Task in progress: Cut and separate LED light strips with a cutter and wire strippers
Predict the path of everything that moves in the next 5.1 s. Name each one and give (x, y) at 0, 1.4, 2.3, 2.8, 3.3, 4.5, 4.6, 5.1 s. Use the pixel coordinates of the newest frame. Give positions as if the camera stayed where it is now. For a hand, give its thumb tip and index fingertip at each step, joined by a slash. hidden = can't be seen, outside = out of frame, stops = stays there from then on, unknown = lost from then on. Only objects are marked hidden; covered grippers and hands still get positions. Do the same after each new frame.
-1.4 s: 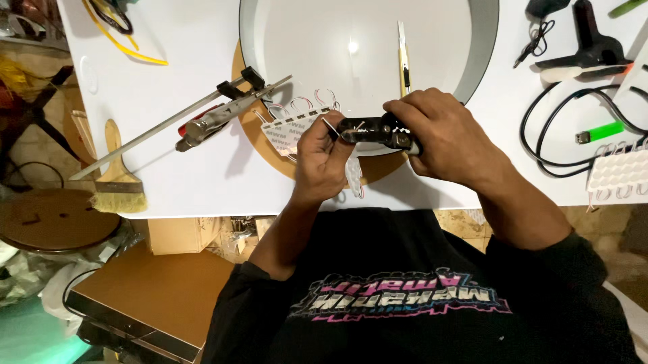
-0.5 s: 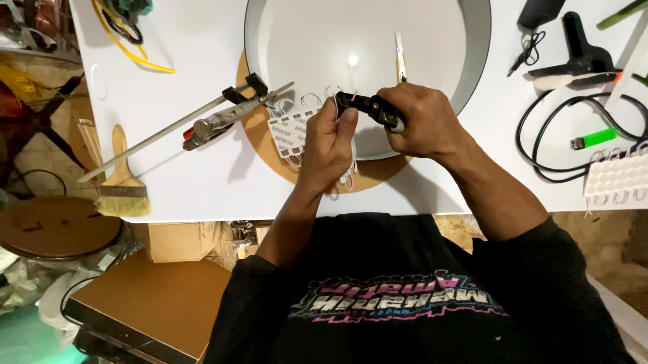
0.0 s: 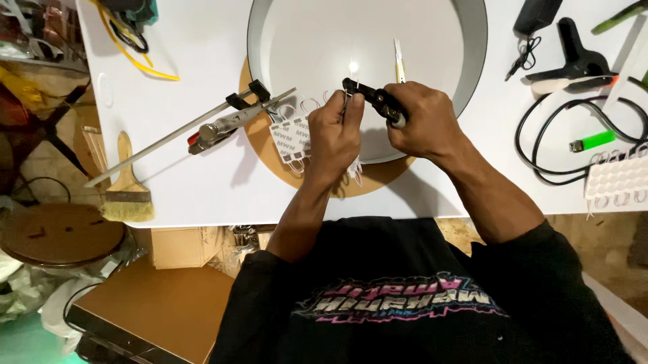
black wire stripper: (383, 101) (409, 103) (424, 99) (407, 124) (393, 129) (439, 136) (452, 140) (400, 124)
white LED module strip: (298, 139) (310, 143) (320, 146) (315, 142) (310, 146) (379, 169) (385, 168) (365, 153)
left hand: (355, 96)/(353, 123) (382, 91)/(375, 99) (390, 169)/(398, 165) (356, 108)/(368, 97) (361, 111)/(359, 106) (387, 124)/(381, 118) (396, 121)/(391, 113) (365, 114)/(357, 112)
right hand: (395, 120)/(382, 97) (422, 109)/(410, 77) (438, 121)/(429, 69) (395, 152)/(385, 121) (384, 156)/(368, 126) (412, 167)/(399, 106) (418, 168)/(409, 105) (386, 155)/(371, 109)

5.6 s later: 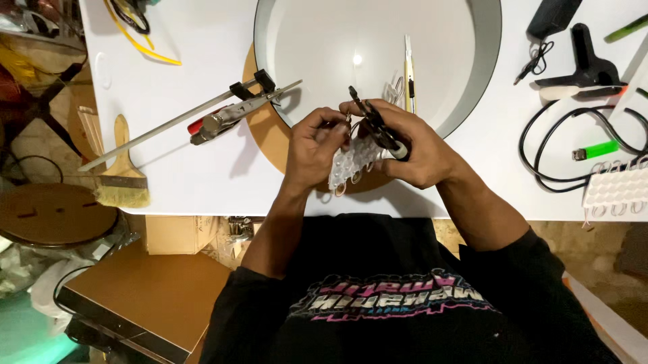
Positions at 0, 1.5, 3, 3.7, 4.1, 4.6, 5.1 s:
black wire stripper: (382, 129) (387, 148) (386, 149) (381, 149) (380, 146) (376, 147) (375, 148)
white LED module strip: (356, 157) (359, 167) (385, 111) (361, 170) stops
left hand: (344, 127)/(345, 123) (346, 150)/(352, 154) (352, 151)/(355, 157) (347, 152)/(349, 158) (347, 150)/(348, 153) (343, 154)/(349, 153) (338, 150)/(341, 152)
right hand: (372, 162)/(352, 125) (402, 157)/(380, 128) (400, 146)/(379, 124) (393, 148)/(373, 126) (392, 147)/(371, 123) stops

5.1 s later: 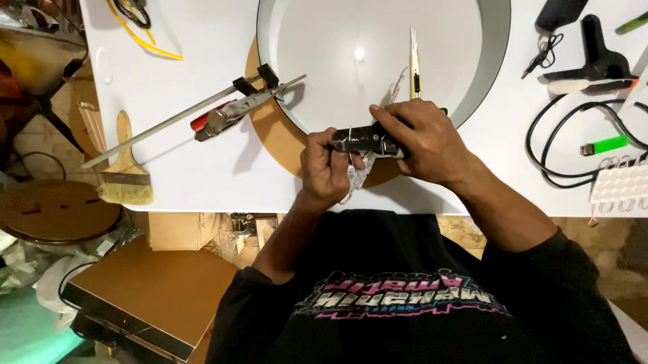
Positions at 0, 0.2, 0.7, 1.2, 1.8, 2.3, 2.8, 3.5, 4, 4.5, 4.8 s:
black wire stripper: (379, 141) (378, 140) (381, 141) (381, 141) (379, 140) (381, 141) (375, 108) (372, 83) outside (404, 68) (413, 82)
white LED module strip: (363, 167) (362, 167) (360, 167) (359, 166) (354, 165) (355, 164) (358, 137) (359, 118) (371, 101) (378, 117) (382, 116)
left hand: (341, 143)/(344, 145) (336, 146)/(341, 145) (329, 145)/(337, 147) (327, 145)/(335, 146) (355, 150)/(350, 152) (355, 147)/(347, 152) (345, 114)/(343, 125) (336, 81)/(335, 98) (360, 99)/(349, 120) (341, 84)/(350, 75) (347, 89)/(353, 78)
right hand: (396, 137)/(372, 113) (399, 140)/(372, 111) (401, 136)/(375, 113) (403, 136)/(376, 114) (405, 125)/(379, 110) (403, 125)/(377, 111) (395, 117)/(377, 90) (392, 104)/(371, 65) (419, 28)/(410, 4) (407, 92)/(403, 43) (413, 110)/(403, 57)

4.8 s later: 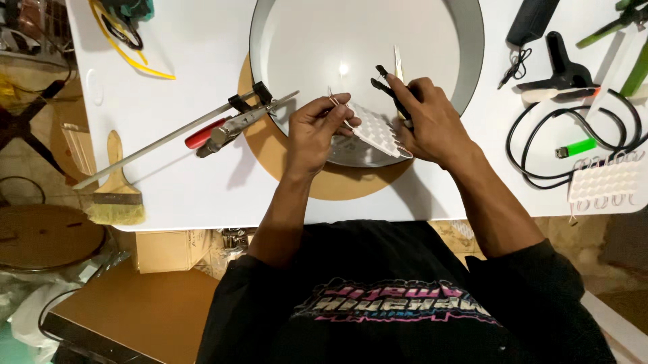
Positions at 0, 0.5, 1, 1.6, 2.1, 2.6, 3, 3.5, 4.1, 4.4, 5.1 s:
black wire stripper: (401, 99) (407, 96) (392, 75) (391, 115) (391, 115) (391, 115) (391, 115) (391, 115) (403, 69) (416, 54) (414, 38)
white LED module strip: (376, 131) (374, 115) (354, 109) (365, 98) (387, 80) (382, 85) (353, 103) (351, 107) stops
yellow utility cutter: (399, 64) (399, 64) (399, 64) (399, 64) (399, 64) (399, 64) (399, 64) (399, 64) (399, 64) (431, 67) (443, 11)
left hand: (342, 108)/(347, 97) (326, 99)/(336, 99) (303, 96)/(310, 95) (317, 84)/(325, 80) (366, 103)/(325, 67) (394, 121)/(371, 66) (384, 125)/(377, 77) (370, 131)/(361, 84) (371, 125)/(363, 80) (374, 125)/(361, 81) (373, 128)/(361, 87)
right hand: (402, 125)/(392, 77) (409, 123)/(414, 75) (375, 97)/(398, 57) (378, 113)/(375, 80) (445, 53)/(440, 47) (439, 66)/(437, 63) (405, 88)/(404, 83) (414, 103)/(410, 79) (406, 112)/(418, 82) (423, 80)/(428, 75) (424, 56)/(438, 25)

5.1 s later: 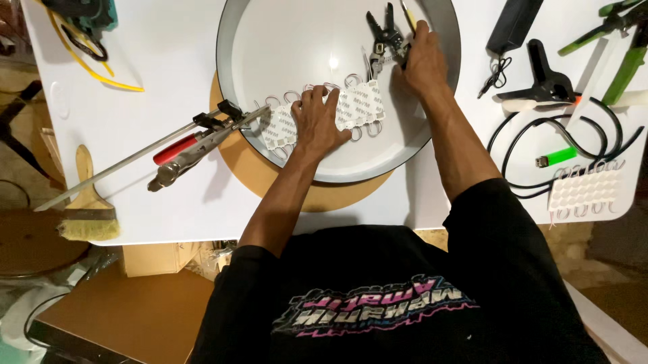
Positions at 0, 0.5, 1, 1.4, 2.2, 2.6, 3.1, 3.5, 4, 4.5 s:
black wire stripper: (389, 42) (391, 18) (390, 29) stops
white LED module strip: (322, 113) (323, 116) (316, 108) (308, 110) (307, 109) (306, 110) (306, 110) (306, 110) (304, 109) (306, 94)
yellow utility cutter: (411, 20) (412, 9) (368, 79) (359, 92) (358, 86) (352, 90) (353, 84) (357, 71) (347, 85) (353, 70)
printed adhesive backing paper: hidden hidden hidden (308, 110) (307, 109) (306, 110) (306, 110) (306, 110) (304, 109) (311, 87)
left hand: (350, 135)/(336, 93) (350, 134)/(339, 94) (336, 131)/(341, 98) (376, 161)/(365, 136) (378, 162)/(365, 132) (379, 162)/(364, 132) (377, 163)/(364, 137) (379, 163)/(365, 130) (381, 162)/(363, 133) (374, 155)/(369, 131)
right hand: (402, 60)/(415, 28) (404, 34)/(415, 11) (378, 97)/(381, 94) (369, 112)/(374, 102) (373, 103)/(376, 104) (377, 112)/(374, 100) (367, 105)/(369, 103) (358, 94)/(365, 87) (360, 100)/(366, 104) (348, 73)/(358, 79)

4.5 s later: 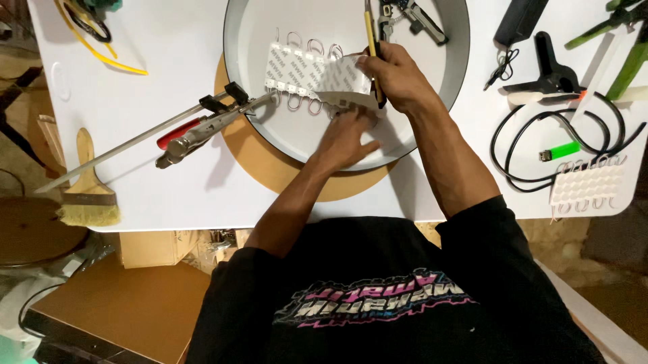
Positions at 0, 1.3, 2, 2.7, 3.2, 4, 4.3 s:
white LED module strip: (316, 81) (328, 92) (335, 81) (337, 84) (341, 83) (336, 92) (343, 91)
yellow utility cutter: (373, 49) (455, 37) (516, 145) (470, 183) (450, 95) (413, 68) (423, 71)
printed adhesive backing paper: (322, 73) (361, 79) (456, 192) hidden hidden hidden hidden
left hand: (382, 145)/(377, 121) (359, 125)/(342, 108) (343, 149)/(328, 111) (355, 132)/(339, 107) (374, 120)/(357, 112) (377, 125)/(347, 111) (388, 102)/(390, 77)
right hand: (359, 59)/(369, 66) (434, 63)/(438, 63) (499, 165)/(505, 168) (481, 200)/(478, 191) (443, 117)/(448, 122) (396, 92)/(403, 87) (400, 97)/(411, 91)

